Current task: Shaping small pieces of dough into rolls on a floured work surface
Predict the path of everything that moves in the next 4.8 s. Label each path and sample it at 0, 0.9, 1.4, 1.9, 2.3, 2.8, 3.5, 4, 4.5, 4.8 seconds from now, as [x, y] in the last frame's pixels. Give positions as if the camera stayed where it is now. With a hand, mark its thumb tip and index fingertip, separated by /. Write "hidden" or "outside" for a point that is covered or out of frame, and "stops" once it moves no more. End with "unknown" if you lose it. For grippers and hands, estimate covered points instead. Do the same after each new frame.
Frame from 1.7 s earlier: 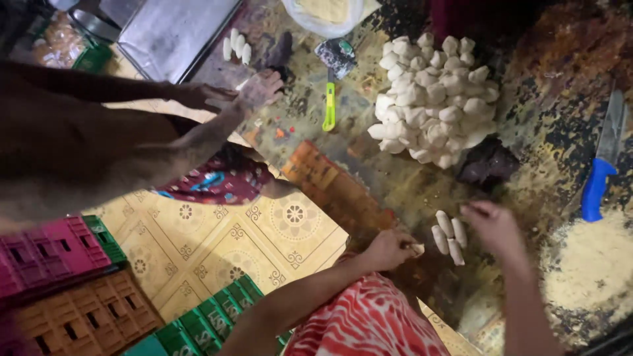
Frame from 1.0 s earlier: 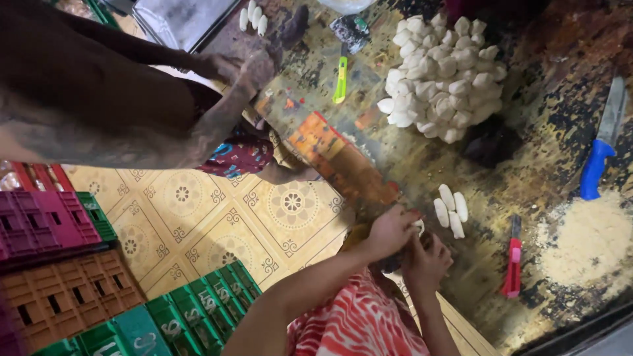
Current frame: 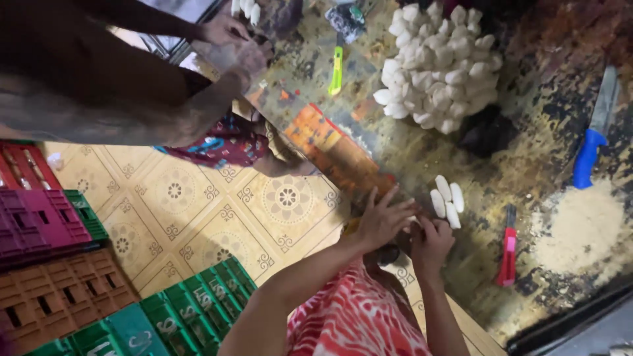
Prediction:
small dough piece: [412, 222] [415, 223] [423, 216] [432, 208] [431, 215] stops
small dough piece: hidden hidden hidden hidden hidden [410, 82] [411, 214] [410, 217] [405, 221] hidden
left hand: [412, 221]/[414, 211] [415, 222]/[418, 215] [416, 232]/[417, 218] [396, 233]/[408, 211] [407, 132]/[411, 114] [403, 100]/[405, 99] [410, 213]/[410, 215] [409, 217]/[413, 207] [402, 228]/[412, 205] [399, 226]/[411, 209]
right hand: [413, 224]/[418, 220] [419, 233]/[422, 230] [411, 238]/[418, 228] [433, 218]/[439, 215] [453, 218]/[457, 212] [493, 141]/[501, 131] [449, 219]/[448, 226] [405, 240]/[407, 223] [403, 235]/[407, 225] [404, 226]/[411, 214]

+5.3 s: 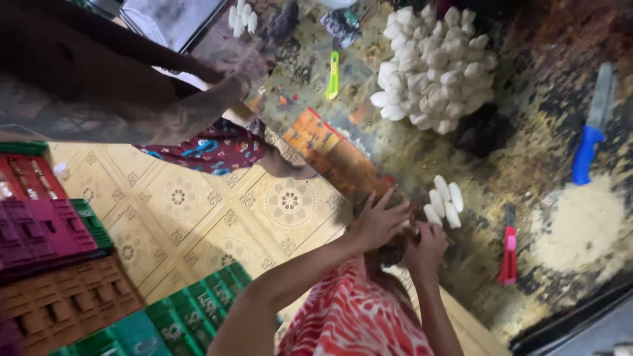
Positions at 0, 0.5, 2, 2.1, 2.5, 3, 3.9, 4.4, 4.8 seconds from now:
red-handled utility knife: [508, 246] [508, 246] [508, 246] [507, 246] [503, 249] [461, 257] hidden hidden [444, 242]
cluster of dough rolls: [446, 200] [446, 200] [446, 200] [445, 208] [446, 213] [445, 213] [448, 207] stops
left hand: [407, 229]/[410, 217] [407, 227]/[409, 217] [446, 238]/[460, 217] [450, 231]/[463, 207] [456, 218]/[462, 195] [443, 221]/[463, 199] [458, 220]/[469, 203] [454, 220]/[466, 205] [457, 207]/[466, 195]
right hand: [405, 230]/[414, 228] [409, 234]/[414, 231] [477, 251]/[490, 245] [499, 258]/[515, 248] [500, 256]/[509, 256] [463, 254]/[465, 253] [446, 261]/[452, 244] [445, 249]/[454, 228] [446, 236]/[459, 215]

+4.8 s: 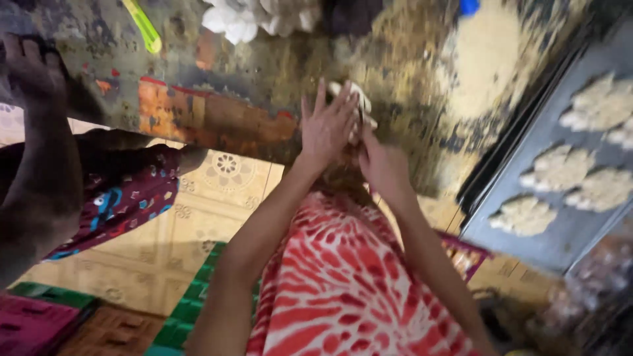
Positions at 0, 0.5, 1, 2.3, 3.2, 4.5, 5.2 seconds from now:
red-handled utility knife: [362, 146] [358, 144] hidden [353, 153] hidden [427, 142] [427, 142]
cluster of dough rolls: [354, 109] [354, 109] [354, 109] [354, 109] [354, 109] [376, 143] [470, 49]
left hand: [355, 109]/[358, 90] [348, 116]/[349, 93] [342, 127]/[342, 103] [340, 113]/[339, 86] [332, 108]/[335, 85] [389, 126]/[399, 95] [475, 32]/[483, 16]
right hand: [358, 147]/[361, 117] [353, 143]/[354, 117] [359, 189]/[352, 150] [345, 146]/[348, 112] [336, 129]/[338, 100] [355, 158]/[372, 127] [441, 181]/[470, 174]

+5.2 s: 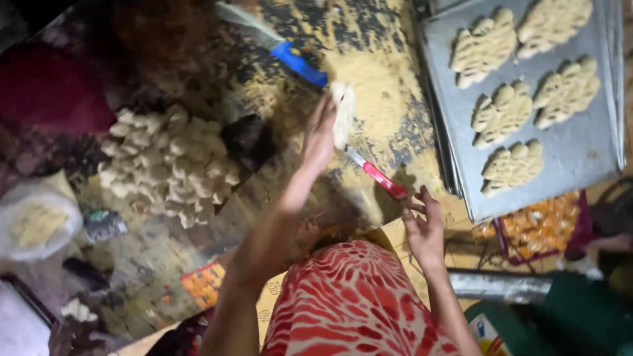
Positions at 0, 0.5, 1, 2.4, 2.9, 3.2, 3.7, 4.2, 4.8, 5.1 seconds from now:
metal baking tray of pastries: [522, 94] [522, 94] [522, 94] [548, 96] [394, 96] outside hidden hidden hidden hidden
cluster of dough rolls: [342, 115] [377, 91] [522, 145] [565, 208] [363, 291] [154, 227] hidden hidden hidden hidden
left hand: [332, 109]/[331, 90] [385, 93]/[396, 80] [486, 115]/[492, 94] [489, 218]/[487, 202] [343, 306]/[313, 237] [227, 289]/[225, 298] outside unknown
right hand: [406, 212]/[426, 188] [396, 212]/[401, 195] [513, 174]/[534, 149] unknown

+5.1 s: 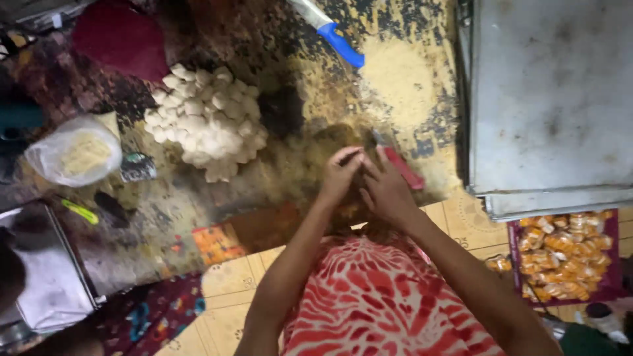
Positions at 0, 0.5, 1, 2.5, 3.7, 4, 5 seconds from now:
red-handled utility knife: [398, 163] [397, 151] [417, 151] stops
small dough piece: hidden hidden hidden [336, 172] [341, 176] [339, 174] [312, 164]
left hand: [365, 159]/[360, 149] [298, 145]/[292, 138] [215, 131]/[212, 135] [334, 176]/[328, 172] [335, 187]/[328, 181] [337, 188]/[331, 177] [219, 135]/[216, 126]
right hand: [362, 192]/[361, 180] [406, 171]/[406, 148] [330, 154]/[328, 142] [351, 191]/[340, 178] [346, 179]/[340, 174] [345, 182]/[339, 175] [302, 148]/[300, 140]

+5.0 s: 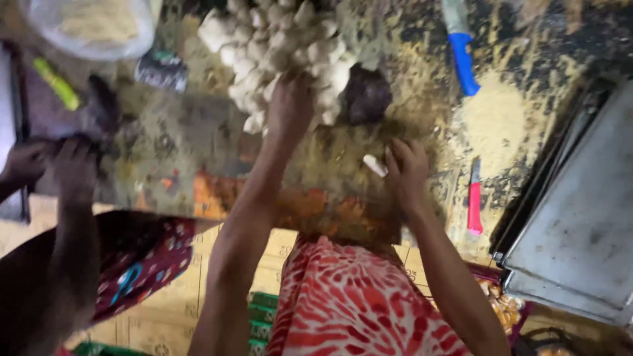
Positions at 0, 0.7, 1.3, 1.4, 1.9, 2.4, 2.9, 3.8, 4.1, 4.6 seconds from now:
small dough piece: hidden [352, 197] [377, 187] [377, 189] [374, 188] [371, 187] [377, 192] [373, 160] stops
small dough piece: hidden hidden hidden hidden hidden hidden hidden hidden [328, 123] [344, 192]
left hand: [311, 87]/[314, 75] [360, 200]/[356, 195] [384, 196]/[375, 186] [377, 192]/[372, 183] [380, 207]/[376, 190] [371, 195]/[370, 180] [369, 198]/[368, 191] [336, 151]/[338, 146] [335, 133]/[329, 132] [347, 196]/[344, 184]
right hand: [388, 145]/[390, 136] [382, 116]/[386, 116] [382, 217]/[381, 197] [387, 216]/[383, 197] [376, 196]/[381, 190] [377, 199]/[386, 198] [380, 200]/[382, 197] [399, 172]/[402, 163] [394, 145]/[396, 135] [370, 102]/[376, 102]

